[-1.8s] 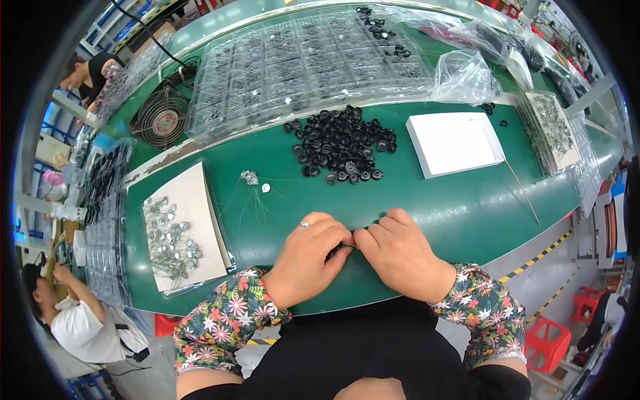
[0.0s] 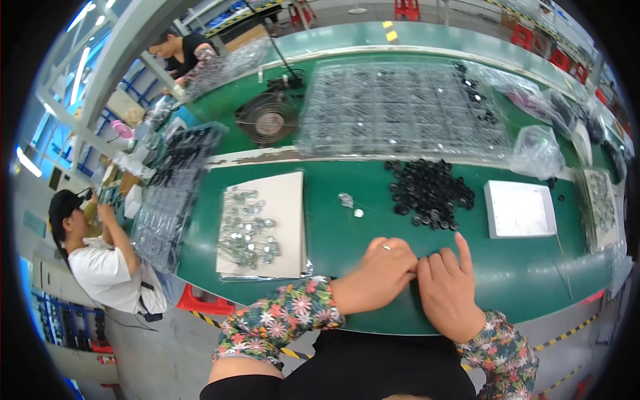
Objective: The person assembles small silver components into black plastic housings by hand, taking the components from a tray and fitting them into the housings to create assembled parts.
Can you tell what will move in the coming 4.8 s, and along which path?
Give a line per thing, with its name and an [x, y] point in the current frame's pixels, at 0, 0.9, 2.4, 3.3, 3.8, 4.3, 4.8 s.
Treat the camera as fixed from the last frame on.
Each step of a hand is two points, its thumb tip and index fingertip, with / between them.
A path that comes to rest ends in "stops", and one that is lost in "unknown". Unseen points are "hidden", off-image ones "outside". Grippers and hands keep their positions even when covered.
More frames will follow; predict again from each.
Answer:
bunch of assembled black housings: hidden [401, 271] [489, 131] stops
left hand: [410, 278]/[415, 268] [406, 283]/[411, 276] [404, 302]/[421, 276] [404, 300]/[418, 280] unknown
right hand: [427, 274]/[428, 267] [422, 282]/[427, 280] [500, 104]/[503, 110] [515, 137]/[508, 128] [505, 125]/[500, 123] [504, 120]/[499, 115] [420, 237]/[415, 225]

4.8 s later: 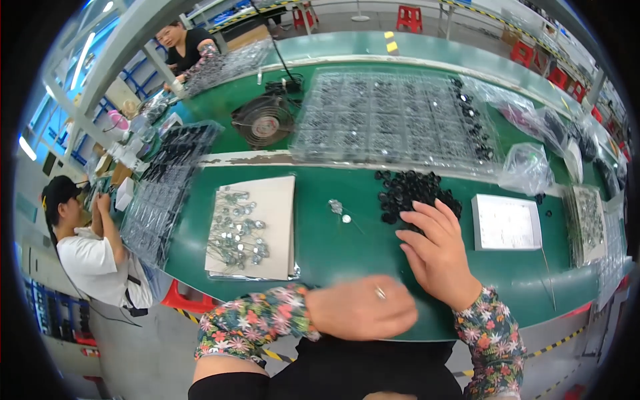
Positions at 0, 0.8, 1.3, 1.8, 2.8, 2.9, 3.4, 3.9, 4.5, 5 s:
round silver component with wires: [346, 218] [346, 218] [346, 218] [353, 218] hidden hidden hidden hidden hidden [397, 234]
left hand: [394, 314]/[410, 304] [339, 212]/[347, 202] [332, 214]/[341, 212] [352, 224]/[355, 216] [402, 268]/[411, 256] [403, 269]/[413, 258] [407, 266]/[415, 257] [412, 254]/[415, 243] [407, 245]/[414, 237] [389, 230]/[395, 223]
right hand: [412, 248]/[408, 236] [395, 249]/[391, 238] [371, 221]/[374, 214] [375, 223]/[377, 212] [410, 263]/[403, 246] [414, 262]/[404, 249] [417, 260]/[412, 260] [419, 250]/[414, 254] [416, 251]/[411, 249] [414, 247]/[410, 247]

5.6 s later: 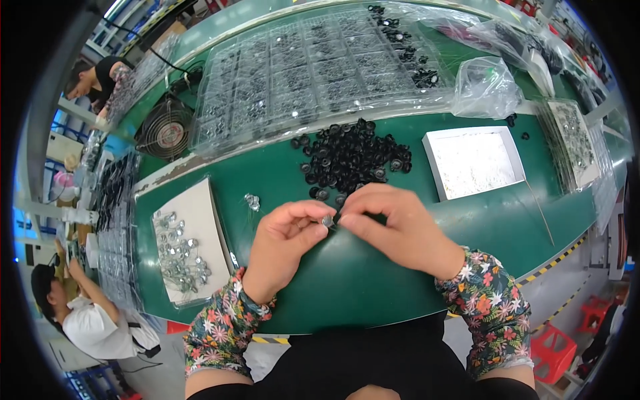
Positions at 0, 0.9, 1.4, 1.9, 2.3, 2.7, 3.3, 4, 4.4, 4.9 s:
round silver component with wires: [328, 221] [330, 229] [326, 222] [329, 221] [335, 222] [333, 223] [325, 227] [348, 213] [350, 208] [364, 201]
left hand: [327, 232]/[328, 212] [323, 233]/[329, 219] [324, 228]/[329, 214] [329, 227]/[329, 214] [336, 230]/[335, 218] [331, 227]/[331, 216] [316, 223]/[324, 216] [329, 224]/[351, 207] [331, 232]/[351, 205] [314, 208]/[312, 186]
right hand: [351, 221]/[353, 218] [349, 238]/[347, 226] [350, 233]/[341, 218] [352, 233]/[347, 218] [354, 232]/[350, 222] [347, 220]/[353, 220] [443, 158]/[450, 157] [362, 221]/[366, 206] [363, 215]/[365, 204] [375, 206]/[377, 194]

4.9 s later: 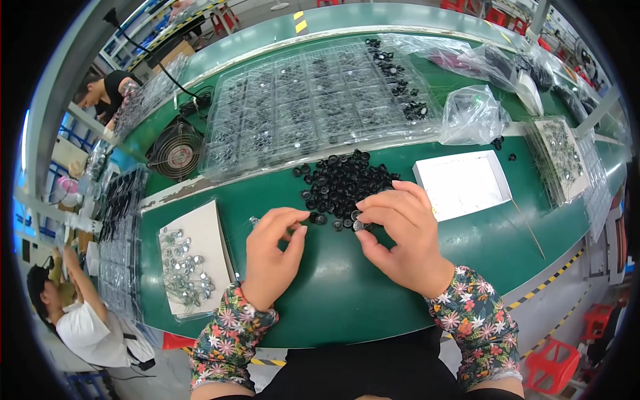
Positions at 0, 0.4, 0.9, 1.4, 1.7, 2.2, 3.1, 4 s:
round silver component with wires: [358, 226] [350, 237] [347, 239] [341, 252] [343, 250] [332, 262] [337, 253] [340, 246]
round black plastic housing: [320, 219] [323, 219] [328, 224] [331, 244] [332, 242] [329, 241] [331, 240] [336, 244]
left hand: [313, 233]/[312, 212] [327, 229]/[323, 214] [331, 234]/[330, 219] [338, 253]/[343, 225] [329, 247]/[341, 229] [321, 238]/[335, 230] [323, 242]/[328, 231] [330, 251]/[337, 234]
right hand: [369, 230]/[370, 220] [360, 240]/[360, 232] [358, 244]/[357, 234] [354, 259]/[351, 245] [354, 256]/[350, 242] [345, 268]/[344, 255] [351, 261]/[348, 248] [353, 249]/[354, 243]

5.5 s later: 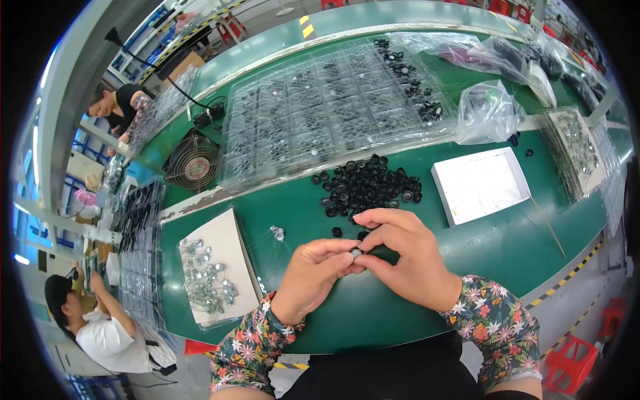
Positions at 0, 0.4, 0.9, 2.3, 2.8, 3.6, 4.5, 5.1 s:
left hand: [349, 256]/[362, 243] [348, 255]/[363, 243] [353, 258]/[368, 244] [359, 255]/[367, 236] [369, 254]/[374, 246] [361, 255]/[367, 242] [358, 260]/[365, 236] [353, 259]/[362, 236]

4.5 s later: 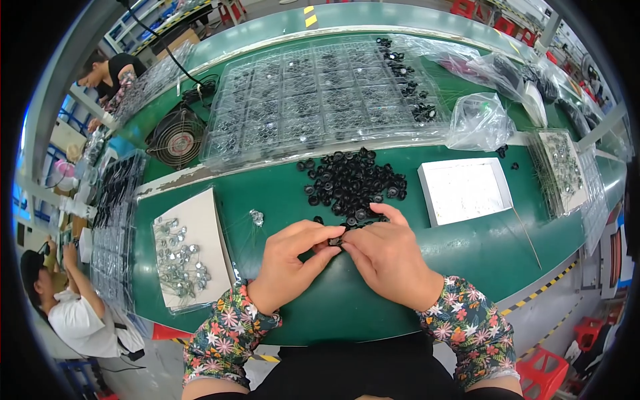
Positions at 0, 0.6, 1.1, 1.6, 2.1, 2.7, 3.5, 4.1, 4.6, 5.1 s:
round silver component with wires: [336, 242] [331, 239] [327, 236] [327, 237] [325, 236] [320, 246] [347, 275] [348, 289] stops
round black plastic housing: [335, 242] [331, 239] [327, 236] [327, 237] [325, 236] [320, 246] [347, 275] [348, 289] stops
shiny silver component with wires: [257, 217] [257, 217] [257, 217] [257, 217] [257, 217] [257, 217] [257, 217] [257, 217] [264, 217] [310, 239]
left hand: [339, 251]/[348, 227] [334, 250]/[345, 226] [329, 242]/[339, 227] [327, 243]/[338, 226] [323, 244]/[335, 226] [315, 255]/[326, 237] [347, 284]/[354, 269] [356, 296]/[359, 283] [275, 222]/[272, 208] [313, 243]/[315, 229]
right hand: [355, 247]/[352, 243] [360, 245]/[358, 243] [363, 248]/[350, 239] [361, 248]/[353, 245] [358, 248]/[352, 245] [386, 259]/[380, 252] [376, 281]/[376, 266] [392, 271]/[390, 257] [344, 267]/[342, 255] [330, 245]/[333, 231]

